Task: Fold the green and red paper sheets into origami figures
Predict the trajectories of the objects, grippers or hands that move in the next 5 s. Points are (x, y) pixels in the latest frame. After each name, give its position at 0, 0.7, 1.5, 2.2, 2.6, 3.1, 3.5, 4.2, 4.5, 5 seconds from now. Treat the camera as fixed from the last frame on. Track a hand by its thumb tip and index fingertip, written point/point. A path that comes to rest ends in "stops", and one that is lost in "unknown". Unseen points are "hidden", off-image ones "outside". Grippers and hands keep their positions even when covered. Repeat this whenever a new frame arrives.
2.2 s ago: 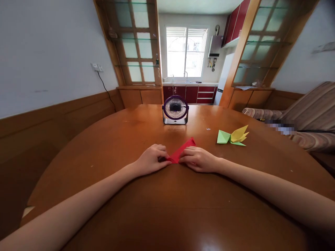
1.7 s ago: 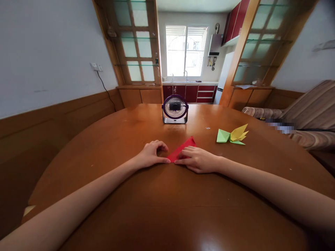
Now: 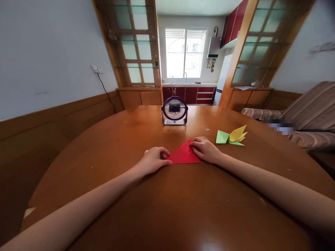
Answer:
red origami paper: (186, 154) (183, 154) (183, 150) (176, 140) (176, 150) (177, 154) (178, 157) (181, 158) stops
left hand: (173, 162)/(170, 157) (171, 160)/(169, 156) (173, 154)/(177, 153) (175, 158)/(180, 157) (170, 153)/(168, 149) (164, 154)/(168, 153) (164, 157)/(168, 156) (180, 161)/(179, 149) (181, 169)/(179, 148) (185, 168)/(182, 146)
right hand: (193, 148)/(188, 148) (191, 148)/(187, 146) (188, 143)/(181, 143) (187, 142)/(180, 138) (187, 146)/(179, 140) (191, 154)/(182, 146) (196, 160)/(187, 156) (194, 160)/(187, 158) (193, 159)/(187, 159) (191, 160)/(186, 156)

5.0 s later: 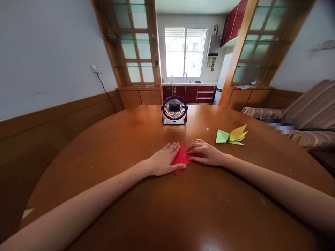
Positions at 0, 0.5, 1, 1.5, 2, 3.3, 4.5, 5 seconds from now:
left hand: (184, 168)/(182, 146) (188, 169)/(182, 146) (186, 164)/(184, 148) (187, 167)/(184, 148) (187, 167)/(189, 152) (168, 167)/(173, 155) (167, 154)/(166, 151) (182, 165)/(186, 154)
right hand: (191, 160)/(186, 156) (193, 161)/(190, 163) (194, 163)/(187, 161) (200, 161)/(194, 162) (199, 160)/(195, 163) (199, 160)/(195, 162) (191, 152)/(195, 156) (190, 152)/(195, 155)

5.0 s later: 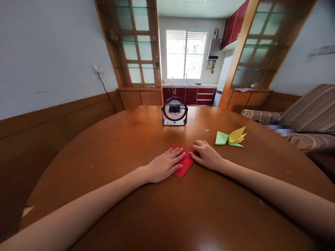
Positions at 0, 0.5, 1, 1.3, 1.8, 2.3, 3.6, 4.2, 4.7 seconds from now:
red origami paper: (183, 161) (183, 163) (179, 162) (178, 161) (177, 160) (177, 159) (177, 159) (176, 149) (175, 152)
left hand: (182, 166)/(186, 155) (184, 167)/(185, 154) (178, 155)/(181, 148) (178, 154)/(179, 146) (173, 154)/(175, 144) (163, 154)/(166, 145) (172, 156)/(171, 149) (166, 146)/(169, 144) (162, 150)/(169, 152)
right hand: (190, 153)/(194, 156) (190, 162)/(185, 161) (189, 163)/(180, 159) (189, 163)/(180, 158) (191, 163)/(181, 158) (198, 166)/(186, 155) (192, 159)/(186, 153) (192, 147)/(188, 146) (191, 158)/(187, 156)

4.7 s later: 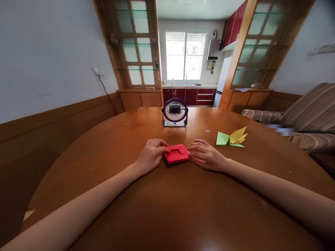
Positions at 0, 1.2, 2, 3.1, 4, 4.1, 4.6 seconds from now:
red origami paper: (176, 153) (180, 161) (180, 160) (179, 153) (181, 153) (185, 154) (185, 154)
left hand: (162, 152)/(170, 154) (173, 161)/(176, 157) (176, 171)/(179, 155) (169, 159)/(171, 158) (174, 155)/(178, 149) (179, 156)/(182, 149) (184, 155)/(185, 146)

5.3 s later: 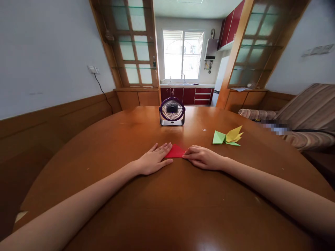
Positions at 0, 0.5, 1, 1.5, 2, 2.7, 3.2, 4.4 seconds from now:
red origami paper: (176, 151) (179, 152) (177, 152) (176, 151) (175, 152) (179, 152) (180, 148) (180, 146)
left hand: (172, 161)/(174, 146) (174, 172)/(180, 155) (166, 159)/(173, 158) (160, 152)/(164, 158) (159, 152)/(160, 159) (177, 158)/(179, 149) (177, 149)/(179, 147) (181, 147)/(183, 144)
right hand: (191, 161)/(181, 159) (191, 161)/(181, 160) (194, 160)/(188, 161) (196, 159)/(189, 161) (196, 159)/(191, 161) (195, 159)/(192, 163) (192, 147)/(195, 150) (183, 145)/(182, 141)

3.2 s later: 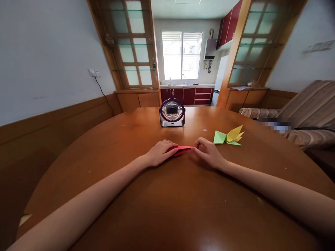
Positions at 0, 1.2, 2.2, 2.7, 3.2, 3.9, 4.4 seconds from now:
red origami paper: (181, 149) (180, 146) (177, 150) (177, 154) (173, 156) (176, 161) (176, 159)
left hand: (178, 150)/(180, 147) (181, 148)/(184, 144) (173, 148)/(171, 146) (176, 155)/(173, 144) (176, 149)/(173, 147) (177, 157)/(180, 151) (181, 166)/(180, 150)
right hand: (193, 148)/(196, 150) (183, 146)/(182, 142) (186, 149)/(183, 149) (186, 153)/(183, 149) (181, 155)/(180, 148) (182, 158)/(181, 160) (182, 155)/(183, 158)

